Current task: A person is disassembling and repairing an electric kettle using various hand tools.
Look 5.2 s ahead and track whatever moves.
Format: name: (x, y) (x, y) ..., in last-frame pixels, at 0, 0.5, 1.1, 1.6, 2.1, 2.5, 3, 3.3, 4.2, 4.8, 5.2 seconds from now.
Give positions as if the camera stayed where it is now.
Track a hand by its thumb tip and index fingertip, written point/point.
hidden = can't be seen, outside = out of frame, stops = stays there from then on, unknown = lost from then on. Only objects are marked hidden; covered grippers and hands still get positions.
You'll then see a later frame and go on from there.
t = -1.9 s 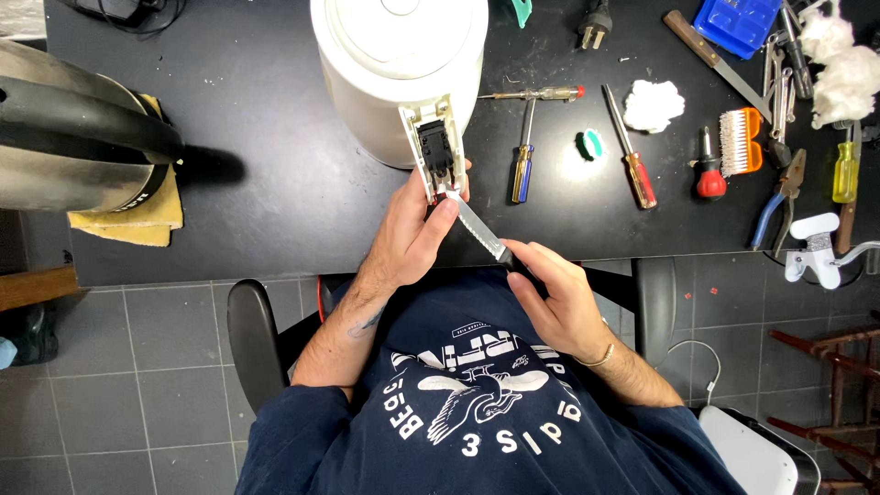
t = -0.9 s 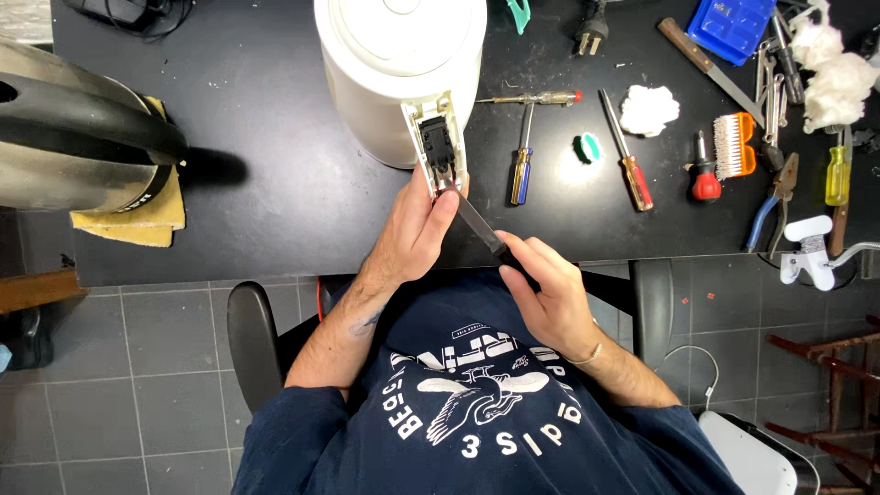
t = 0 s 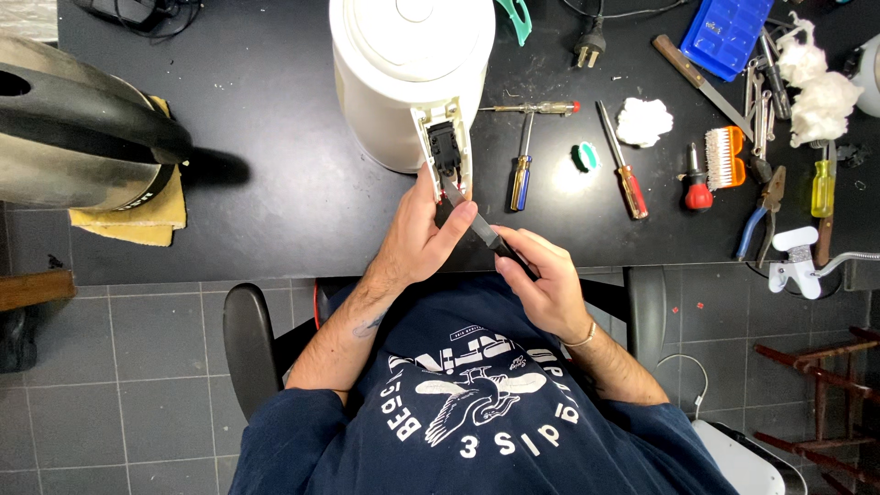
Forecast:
white electric kettle: (411, 85) (412, 86) (411, 89) (410, 89) (412, 87) (410, 88) (404, 85) (404, 84) (410, 58) (427, 66) (434, 74)
black-handled serrated knife: (492, 239) (487, 236) (485, 233) (485, 229) (486, 230) (487, 229) (484, 231) (483, 232) (521, 244) (665, 180) (658, 161)
left hand: (470, 203)/(465, 183) (469, 202)/(464, 193) (448, 190)/(464, 185) (447, 189)/(462, 184) (447, 193)/(462, 192) (448, 193)/(461, 192) (448, 188)/(463, 189) (447, 187)/(462, 189) (451, 189)/(470, 191) (433, 180)/(454, 179) (439, 182)/(445, 183)
right hand: (497, 254)/(489, 231) (491, 249)/(490, 224) (485, 240)/(484, 218) (481, 236)/(481, 214) (485, 238)/(486, 217) (487, 235)/(486, 218) (487, 239)/(483, 216) (486, 240)/(483, 219) (549, 263)/(539, 233) (676, 215)/(686, 193) (666, 214)/(675, 186)

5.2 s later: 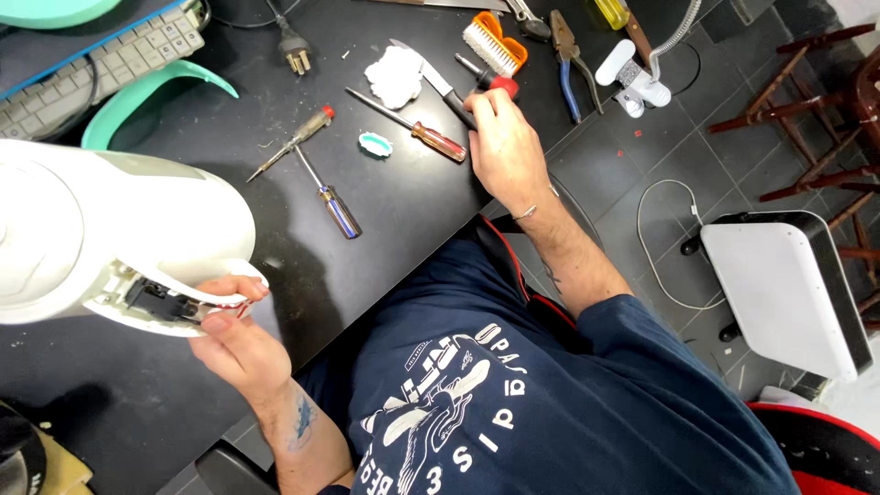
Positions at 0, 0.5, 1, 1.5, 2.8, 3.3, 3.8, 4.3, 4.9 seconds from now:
white electric kettle: (110, 234) (50, 242) (41, 238) (92, 233) (106, 230) (80, 237) outside outside (7, 331)
yellow-handled screwdriver: (608, 7) (608, 7) (608, 7) (608, 7) outside outside (353, 301) (305, 325) (303, 320)
blue-and-amber-handled screwdriver: (329, 194) (325, 192) (336, 182) (341, 168) stops
left hand: (207, 316)/(238, 292) (208, 314)/(239, 281) (213, 312)/(256, 284) (208, 319)/(252, 298) (208, 315)/(247, 295) (198, 317)/(247, 298) (198, 324)/(248, 293) (226, 316)/(243, 299) (227, 311)/(250, 301)
right hand: (482, 137)/(467, 109) (330, 229)/(337, 188) (346, 215)/(345, 180) (355, 205)/(370, 174) (600, 12)/outside (573, 11)/outside (357, 318)/(337, 295) (326, 334)/(293, 325) (318, 330)/(284, 310)

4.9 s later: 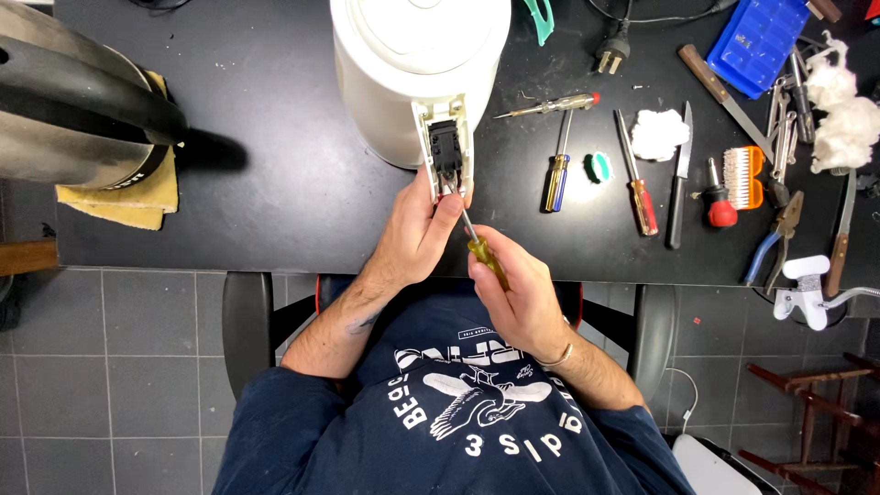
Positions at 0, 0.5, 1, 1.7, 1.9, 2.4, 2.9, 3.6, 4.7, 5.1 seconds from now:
white electric kettle: (417, 83) (418, 75) (416, 65) (421, 119) stops
yellow-handled screwdriver: (477, 246) (466, 241) (470, 225) (505, 261) (532, 256) (518, 237) (513, 229) (511, 218) (501, 222) (513, 266)
black kettle switch: (444, 146) (444, 146) (444, 146) (447, 163) (456, 183) (469, 209) (464, 195) (428, 241) (397, 197) (407, 202)
left hand: (457, 193)/(463, 199) (452, 190)/(460, 199) (457, 193)/(465, 199) (471, 180)/(437, 131) (471, 194)/(453, 156) (475, 216)/(475, 201) (483, 206)/(476, 173) (453, 248)/(444, 224) (403, 210)/(392, 186) (413, 216)/(404, 191)
right hand: (479, 262)/(470, 226) (474, 258)/(451, 232) (470, 244)/(455, 213) (495, 266)/(494, 242) (513, 256)/(516, 241) (473, 216)/(479, 201) (470, 208)/(477, 182) (469, 202)/(461, 184) (498, 213)/(504, 192) (426, 224)/(429, 210)

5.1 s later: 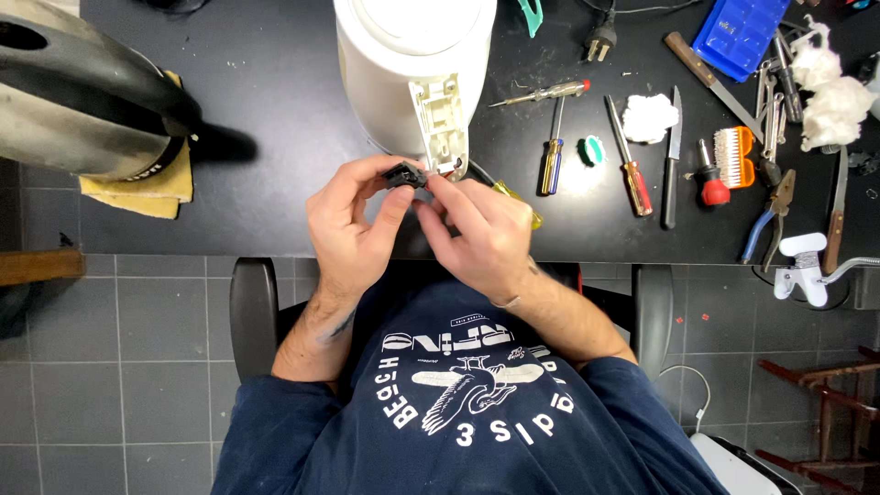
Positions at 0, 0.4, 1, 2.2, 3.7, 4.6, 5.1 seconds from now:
black kettle switch: (404, 176) (412, 180) (383, 164) (444, 220) (463, 207) (476, 202) (476, 198)
left hand: (410, 185)/(401, 163) (422, 189)/(410, 169) (400, 176)/(389, 153) (450, 216)/(452, 198) (454, 208)/(453, 184) (455, 197)/(455, 189) (459, 193)/(454, 187)
right hand: (423, 199)/(426, 184) (423, 192)/(428, 199) (416, 194)/(422, 194) (448, 242)/(470, 210) (456, 218)/(481, 193) (496, 215)/(507, 202) (493, 207)/(503, 197)

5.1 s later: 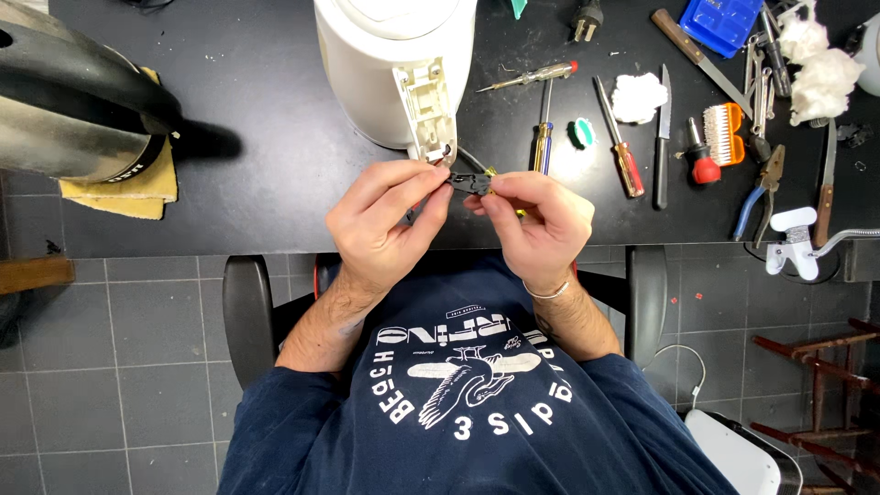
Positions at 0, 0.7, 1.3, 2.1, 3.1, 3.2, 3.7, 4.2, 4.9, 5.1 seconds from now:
black kettle switch: (469, 183) (471, 192) (474, 192) (471, 199) (471, 204) (470, 203) (468, 206) (465, 206) (470, 201) (471, 202)
left hand: (451, 178)/(446, 172) (447, 190)/(452, 181) (447, 195)/(449, 192) (447, 198)/(441, 193) (442, 192)/(445, 189) (445, 192)/(447, 189) (447, 198)/(442, 197) (446, 194)/(441, 196) (444, 192)/(446, 180) (445, 197)/(453, 181)
right hand: (486, 192)/(496, 181) (487, 195)/(497, 181) (493, 189)/(501, 190) (489, 197)/(499, 194) (490, 198)/(497, 198) (488, 197)/(496, 200) (486, 202)/(493, 203) (484, 203)/(489, 204) (489, 196)/(496, 194) (486, 192)/(493, 192)

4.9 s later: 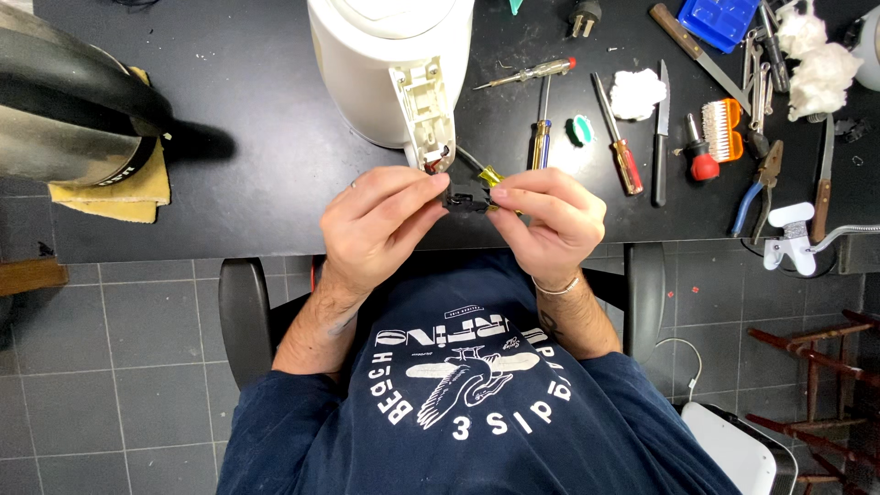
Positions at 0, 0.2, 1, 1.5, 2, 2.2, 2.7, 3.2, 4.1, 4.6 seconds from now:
left hand: (441, 194)/(444, 182) (442, 199)/(451, 183) (456, 213)/(458, 199) (453, 211)/(457, 198) (458, 206)/(464, 190) (456, 205)/(461, 191) (459, 197)/(457, 170) (462, 199)/(445, 160) (457, 201)/(462, 192) (455, 200)/(457, 190)
right hand: (487, 197)/(494, 195) (484, 193)/(491, 193) (476, 203)/(486, 188) (474, 211)/(487, 190) (478, 208)/(491, 195) (481, 209)/(495, 180) (484, 203)/(500, 167) (475, 209)/(484, 202) (492, 202)/(497, 193) (487, 197)/(493, 181)

